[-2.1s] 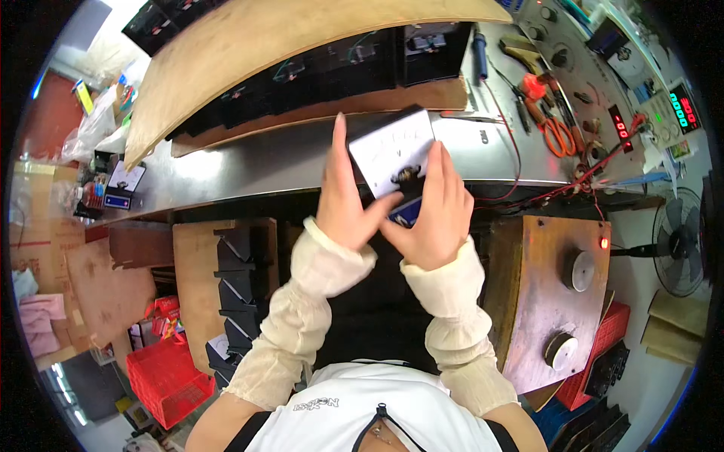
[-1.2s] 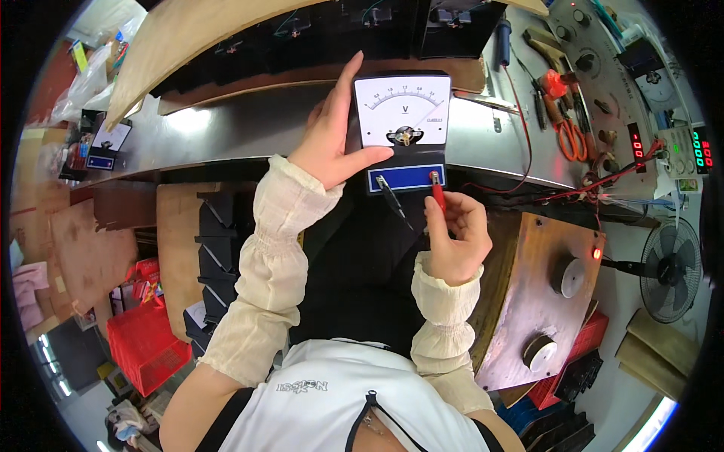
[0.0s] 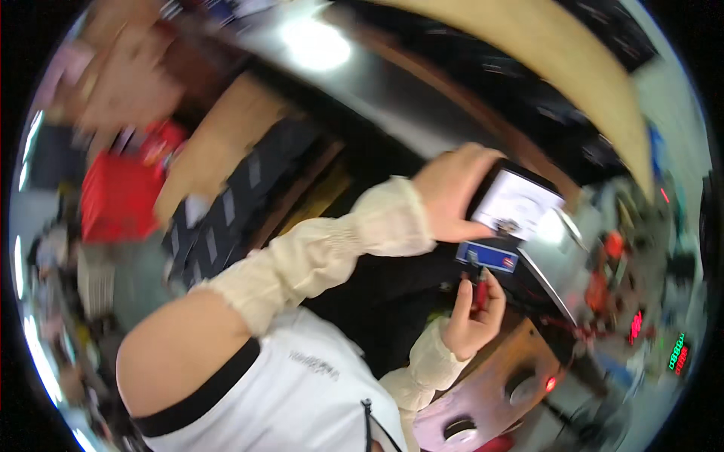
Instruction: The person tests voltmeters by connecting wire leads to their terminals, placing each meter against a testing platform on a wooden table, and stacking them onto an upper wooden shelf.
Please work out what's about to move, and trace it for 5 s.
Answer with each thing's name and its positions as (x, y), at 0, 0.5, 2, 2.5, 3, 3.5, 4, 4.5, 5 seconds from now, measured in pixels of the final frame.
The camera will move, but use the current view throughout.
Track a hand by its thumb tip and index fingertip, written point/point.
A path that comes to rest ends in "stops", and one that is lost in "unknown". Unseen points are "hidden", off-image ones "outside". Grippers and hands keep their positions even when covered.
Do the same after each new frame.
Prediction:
black voltmeter with white dial: (507, 215) (186, 129) hidden hidden hidden hidden (213, 216) stops
black voltmeter with white dial: hidden hidden hidden hidden hidden (468, 11) (523, 212) stops
red alligator clip lead: (481, 294) (476, 282) hidden hidden hidden (469, 291) (488, 307) (475, 268) (510, 279)
black alligator clip lead: (471, 275) (465, 268) hidden hidden hidden (459, 269) (485, 279) (477, 244) (476, 249)
left hand: (484, 229)/(502, 158) (175, 152)/(176, 117) unknown
right hand: (468, 280)/(483, 275) (459, 271)/(470, 269) (444, 318)/(449, 323) (456, 320)/(460, 323) (463, 299)/(465, 303) (454, 274)/(467, 274) (471, 282)/(490, 279) (468, 251)/(483, 256) (503, 274)/(513, 284)

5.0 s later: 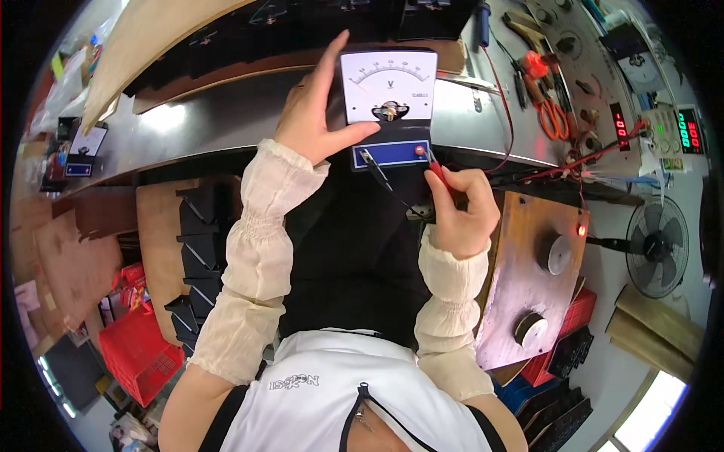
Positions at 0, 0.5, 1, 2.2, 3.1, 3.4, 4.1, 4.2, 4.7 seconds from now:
black voltmeter with white dial: (389, 110) (390, 106) (404, 129) (535, 325) (537, 326) (523, 299) (381, 107) stops
red alligator clip lead: (438, 173) (429, 170) hidden hidden hidden hidden (416, 165) stops
left hand: (372, 127)/(344, 33) (374, 130)/(349, 34) (387, 153)/(382, 60) (407, 259)/(424, 246) (390, 250)/(408, 231) (384, 248)/(398, 226) (363, 135)/(337, 41) (363, 134)/(337, 39) (364, 131)/(343, 33)
right hand: (427, 174)/(443, 176) (420, 172)/(436, 172) (376, 179)/(464, 137) (528, 315)/(543, 353) (528, 317)/(545, 352) (533, 321)/(547, 352) (399, 163)/(455, 120) (410, 173)/(456, 137) (407, 177)/(434, 158)

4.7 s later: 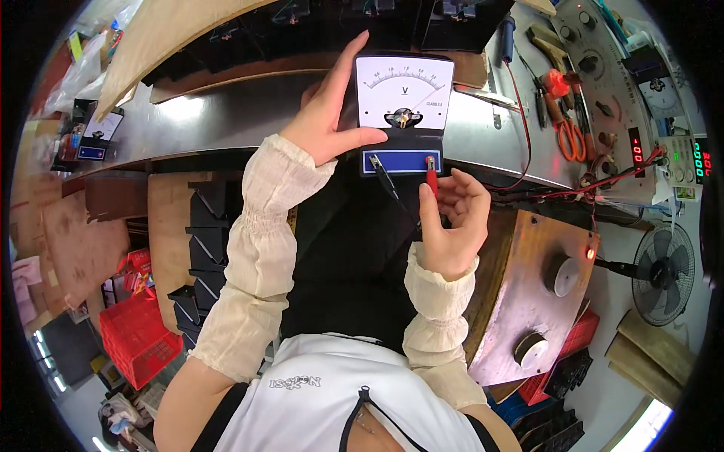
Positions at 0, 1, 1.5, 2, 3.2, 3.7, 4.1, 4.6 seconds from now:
black voltmeter with white dial: (403, 114) (413, 120) (122, 248) (177, 282) hidden (178, 281) stops
black voltmeter with white dial: hidden hidden hidden hidden outside (392, 113) (405, 112) (399, 110)
red alligator clip lead: (431, 181) (491, 208) (402, 230) (420, 226) (459, 256) (423, 233) (402, 211) (431, 195)
black alligator clip lead: (385, 180) (420, 188) (383, 221) (401, 219) hidden (405, 209) (384, 182) (385, 180)
left hand: (381, 139)/(366, 38) (399, 147)/(361, 73) (149, 241)/(111, 236) (176, 274)/(163, 269) outside (372, 132)/(353, 48) (384, 137)/(364, 41) (379, 138)/(360, 40)
right hand: (422, 188)/(450, 171) (478, 203)/(483, 202) (380, 228)/(384, 218) (403, 225)/(411, 216) (440, 249)/(450, 244) (395, 219)/(411, 217) (380, 197)/(395, 199) (415, 195)/(433, 191)

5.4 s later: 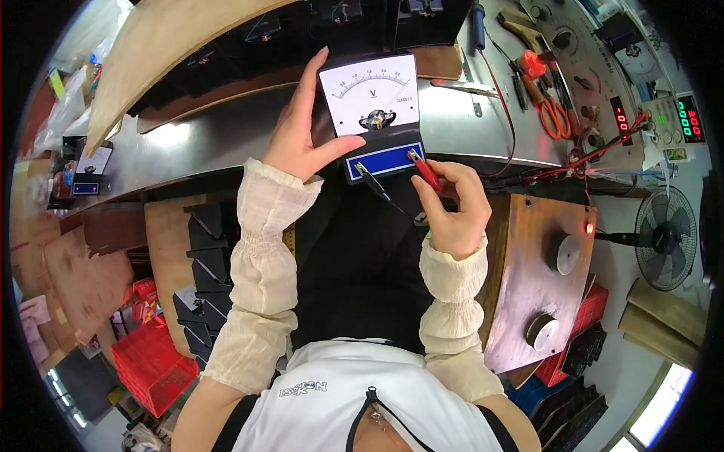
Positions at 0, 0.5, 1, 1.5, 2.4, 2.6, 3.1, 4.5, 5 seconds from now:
black voltmeter with white dial: (373, 115) (451, 186) (554, 334) (554, 331) (555, 334) (559, 327) (376, 135) (517, 245) (556, 335)
red alligator clip lead: (425, 173) hidden hidden hidden hidden hidden (400, 196) hidden hidden
left hand: (362, 145)/(326, 56) (400, 273)/(412, 219) (306, 363)/(318, 352) (295, 358)/(320, 363) (393, 272)/(411, 259) (392, 257)/(408, 245) (372, 161)/(338, 71) (415, 244)/(440, 176) (439, 239)/(474, 213)
right hand: (417, 181)/(432, 163) (418, 227)/(505, 196) (538, 322)/(552, 356) (537, 319)/(553, 355) (538, 321)/(553, 357) (540, 310)/(560, 345) (366, 186)/(443, 136) (479, 257)/(547, 261) (544, 320)/(554, 360)

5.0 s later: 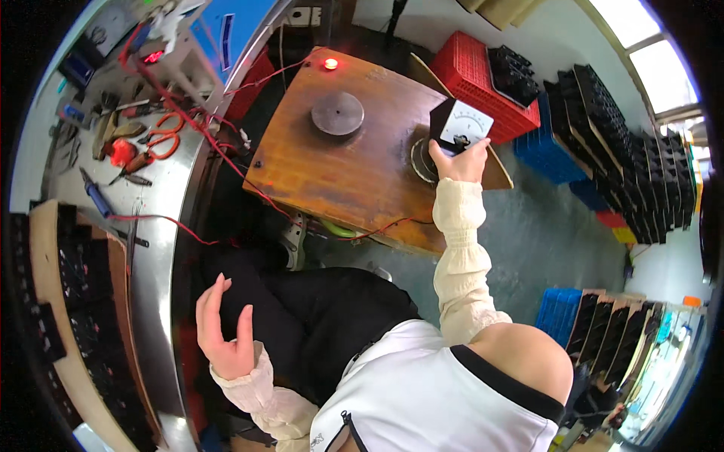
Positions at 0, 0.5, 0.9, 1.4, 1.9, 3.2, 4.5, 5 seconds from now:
black voltmeter with white dial: (458, 129) (459, 130) (461, 130) (464, 127) (161, 337) (143, 367) outside (307, 446)
red alligator clip lead: hidden hidden hidden hidden hidden (206, 314) (248, 294) (263, 276)
black alligator clip lead: hidden hidden hidden hidden hidden (206, 352) (244, 303) (257, 284)
left hand: (244, 309)/(221, 275) (262, 307)/(248, 272) (263, 311)/(250, 276) (260, 321)/(242, 291) (206, 335)/(144, 354) (180, 346)/(121, 341) outside outside
right hand: (432, 142)/(491, 138) (430, 143)/(490, 140) (430, 144)/(490, 140) (433, 142)/(491, 136) (219, 326)/(172, 262) (207, 325)/(205, 309) (250, 307)/(241, 301) (261, 289)/(253, 281)

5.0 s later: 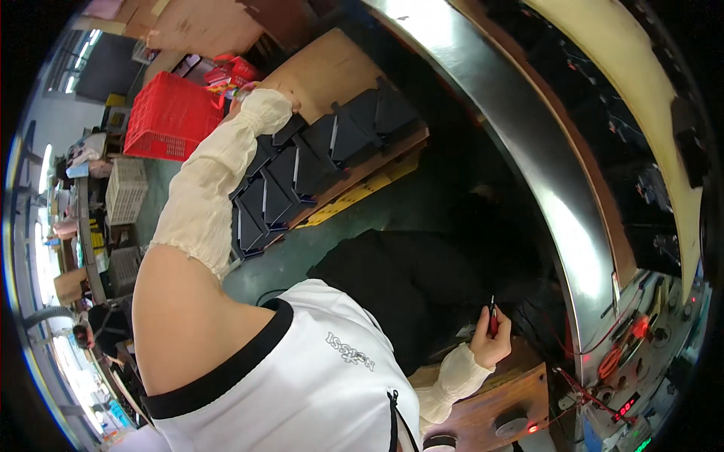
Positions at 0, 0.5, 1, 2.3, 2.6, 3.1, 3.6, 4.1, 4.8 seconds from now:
black voltmeter with white dial: hidden hidden (690, 208) (580, 257) (578, 253) (575, 247) (491, 413) (438, 451) (439, 450)
red alligator clip lead: (493, 323) (491, 306) (475, 339) (542, 321) (550, 302) (548, 309) hidden hidden hidden
black alligator clip lead: (492, 308) (490, 291) hidden (532, 280) (529, 277) (525, 272) hidden hidden hidden
right hand: (487, 309)/(496, 307) (483, 292)/(493, 298) (472, 326)/(477, 335) (537, 312)/(542, 323) (544, 298)/(549, 306) (544, 288)/(584, 300) (479, 396)/(480, 440) (444, 436)/outside (446, 435)/outside

